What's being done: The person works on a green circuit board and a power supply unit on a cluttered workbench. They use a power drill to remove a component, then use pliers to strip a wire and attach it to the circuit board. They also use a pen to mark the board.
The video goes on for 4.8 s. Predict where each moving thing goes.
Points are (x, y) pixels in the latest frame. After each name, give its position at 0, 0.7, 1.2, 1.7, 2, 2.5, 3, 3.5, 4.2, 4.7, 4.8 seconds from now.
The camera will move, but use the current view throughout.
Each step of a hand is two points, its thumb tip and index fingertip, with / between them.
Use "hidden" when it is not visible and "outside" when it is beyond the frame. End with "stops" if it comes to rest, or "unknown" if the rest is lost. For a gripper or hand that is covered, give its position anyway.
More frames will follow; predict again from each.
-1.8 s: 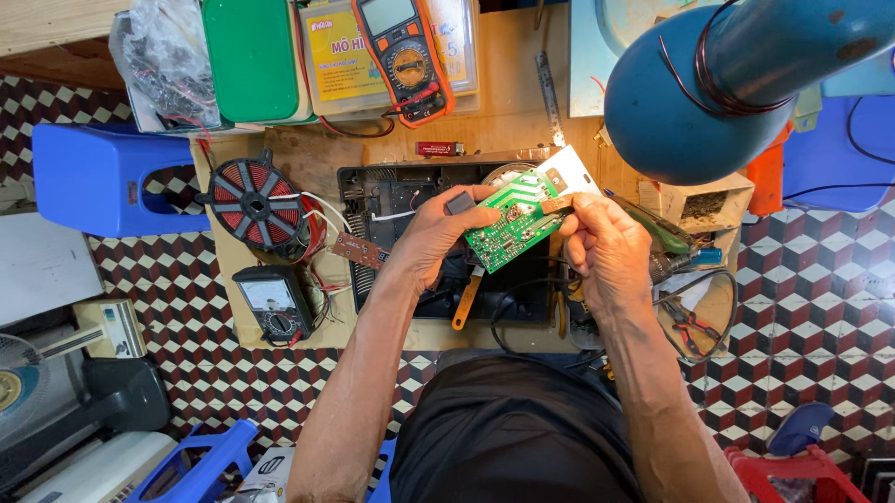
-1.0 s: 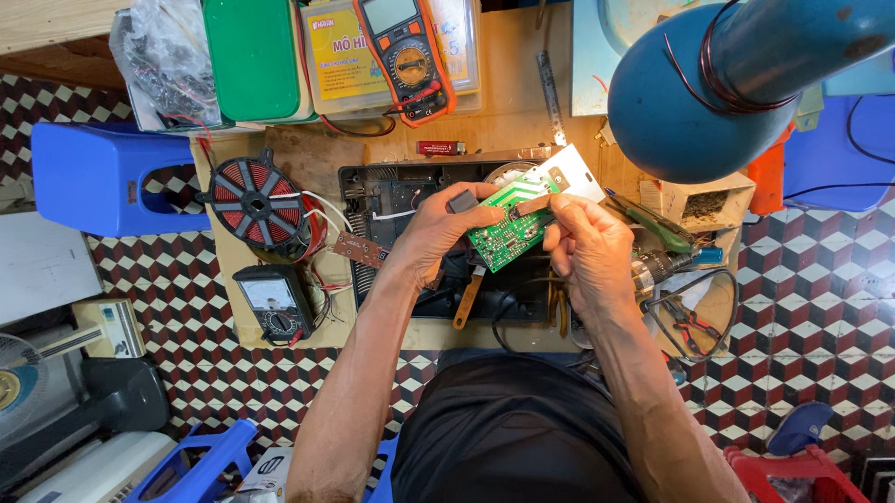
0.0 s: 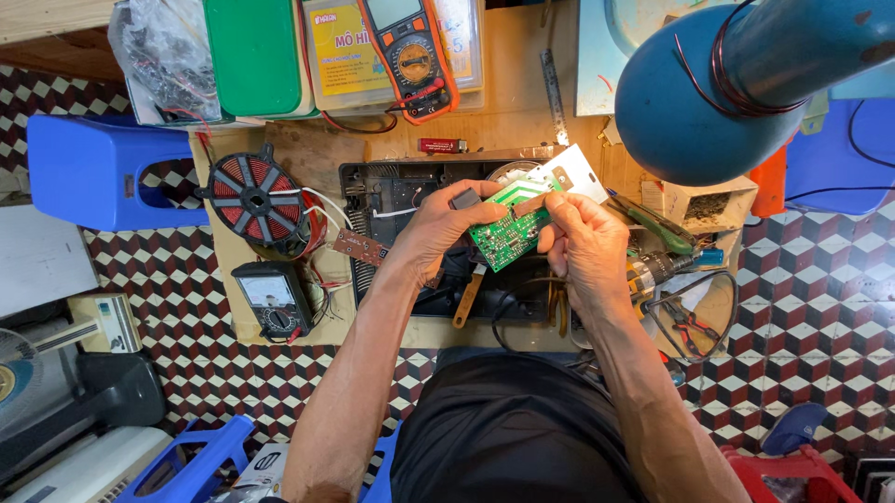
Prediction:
green circuit board: (520, 219) (518, 213) (527, 182) stops
small copper strip: (530, 207) (564, 211) (588, 225) (623, 269) (635, 278) (645, 271) hidden hidden (733, 245) (650, 193) (648, 193)
red-handled scissors: hidden outside outside outside outside outside outside outside (803, 302) (667, 259) (670, 257)
left hand: (503, 210)/(503, 193) (484, 201)/(457, 168) (564, 236)/(570, 223) (597, 260)/(598, 256) (624, 255)/(624, 242) (630, 298)/(620, 277) (575, 304)/(562, 288) (643, 265)/(640, 241) (712, 237)/(702, 227) (633, 195)/(630, 187) (630, 195)/(626, 188)
right hand: (554, 196)/(540, 209) (585, 210)/(584, 228) (626, 237)/(600, 235) (654, 283)/(629, 282) (656, 333)/(630, 335) outside outside outside (776, 317)/(761, 307) (655, 275)/(634, 289) (652, 273)/(634, 290)

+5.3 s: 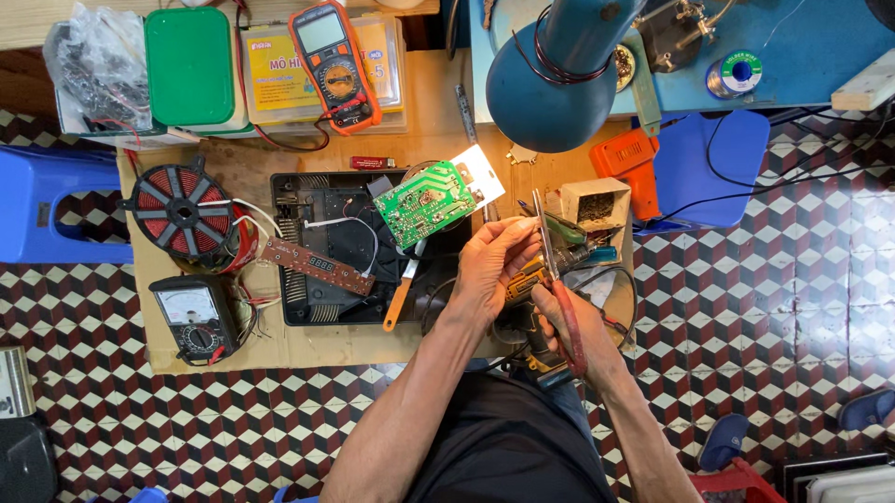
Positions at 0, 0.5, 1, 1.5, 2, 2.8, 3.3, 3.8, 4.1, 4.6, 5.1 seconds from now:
small copper strip: (534, 224) (539, 223) (543, 224) (541, 228) (552, 231) (517, 239) (510, 282) (519, 302) (509, 318) (489, 276) (386, 243)
red-handled scissors: (555, 279) (558, 276) (559, 277) (558, 281) (562, 282) (594, 302) (643, 330) (602, 334) (578, 330) (568, 306) (534, 287)
left hand: (522, 223)/(522, 221) (526, 224)/(527, 221) (528, 225)/(530, 224) (529, 227)/(530, 227) (533, 229)/(536, 229) (511, 253)/(520, 243) (509, 293)/(502, 251) (503, 309)/(515, 278) (491, 321)/(502, 312) (467, 271)/(473, 266) (376, 259)/(377, 248)
right hand: (539, 291)/(535, 311) (545, 288)/(536, 310) (541, 287)/(537, 310) (540, 290)/(536, 311) (544, 290)/(538, 306) (568, 318)/(563, 331) (570, 337)/(570, 325) (531, 319)/(546, 313) (519, 322)/(545, 317) (531, 324)/(537, 329) (512, 313)/(521, 322)

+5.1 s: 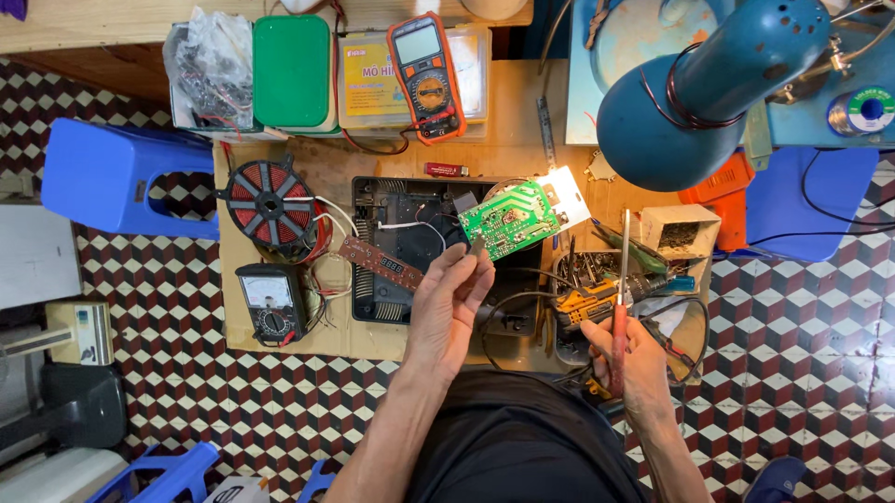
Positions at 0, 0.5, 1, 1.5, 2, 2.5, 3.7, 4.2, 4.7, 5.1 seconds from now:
small copper strip: (477, 247) (564, 271) (592, 281) (615, 262) (618, 215) (621, 210) (619, 224) stops
red-handled scissors: (621, 303) (642, 295) (653, 291) (706, 270) (632, 299) (625, 294) (622, 300) stops
left hand: (467, 262)/(466, 251) (545, 281)/(554, 272) (575, 281)/(581, 274) (611, 267)/(612, 260) (608, 224)/(615, 225) (611, 219)/(616, 219) (608, 233)/(612, 231) (609, 234)/(616, 234) stops
right hand: (590, 326)/(596, 335) (604, 317)/(606, 323) (606, 309)/(611, 302) (638, 276)/(657, 272) (629, 308)/(600, 321) (616, 306)/(591, 318) (608, 306)/(589, 328) (604, 308)/(592, 332) (602, 310)/(593, 328) (602, 319)/(590, 327)

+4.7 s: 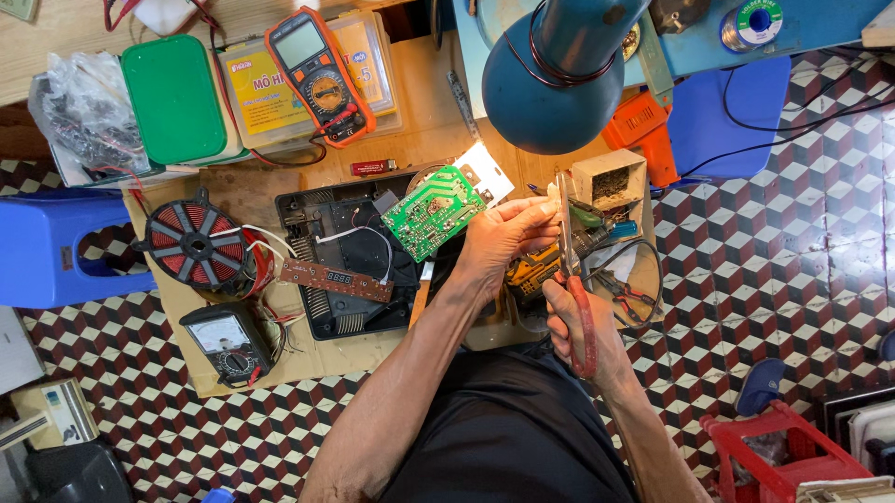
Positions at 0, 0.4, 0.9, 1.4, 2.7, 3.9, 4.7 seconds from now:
small copper strip: (554, 194) (554, 194) (554, 203) (551, 203) (547, 200) (554, 225) (499, 257)
red-handled scissors: (572, 274) (572, 273) (569, 267) (565, 269) (567, 266) (795, 155) (786, 20)
left hand: (541, 207)/(553, 203) (542, 207)/(553, 204) (545, 214)/(553, 212) (542, 214)/(551, 214) (534, 212)/(545, 213) (543, 231)/(547, 222) (485, 271)/(491, 256)
right hand: (551, 286)/(549, 303) (552, 296)/(545, 303) (549, 278)/(546, 299) (547, 281)/(549, 304) (546, 282)/(547, 311) (722, 204)/(719, 207) (598, 208)/(587, 206)

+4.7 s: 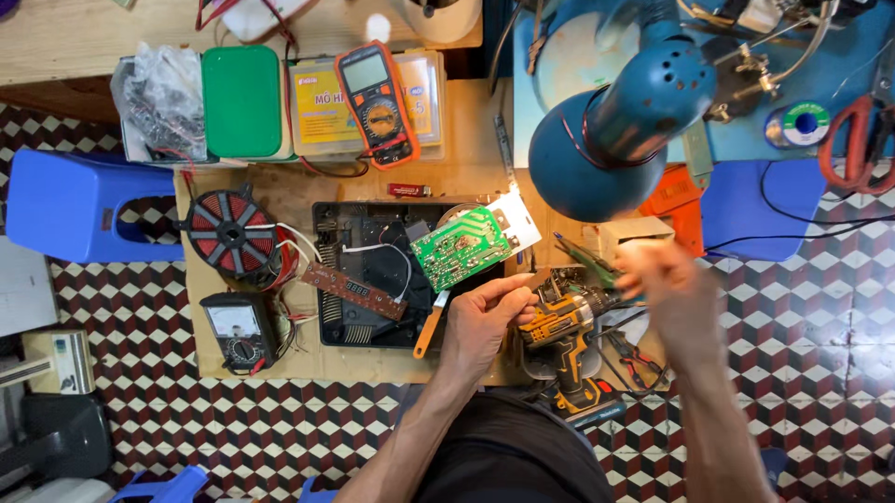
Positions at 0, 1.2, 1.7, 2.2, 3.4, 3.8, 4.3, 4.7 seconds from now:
green circuit board: (464, 247) (478, 246) (486, 237) stops
small copper strip: (538, 278) (518, 223) (500, 228) (502, 225) (503, 224) (502, 225) stops
left hand: (523, 290)/(530, 276) (447, 253)/(439, 235) (460, 240)/(452, 217) (471, 232)/(452, 205) stops
right hand: (645, 251)/(634, 247) (542, 217)/(535, 218) (526, 220)/(523, 225) (526, 216)/(523, 227) (524, 214)/(522, 224) (523, 215)/(520, 224) (519, 219)/(517, 227) (515, 218)/(514, 226)

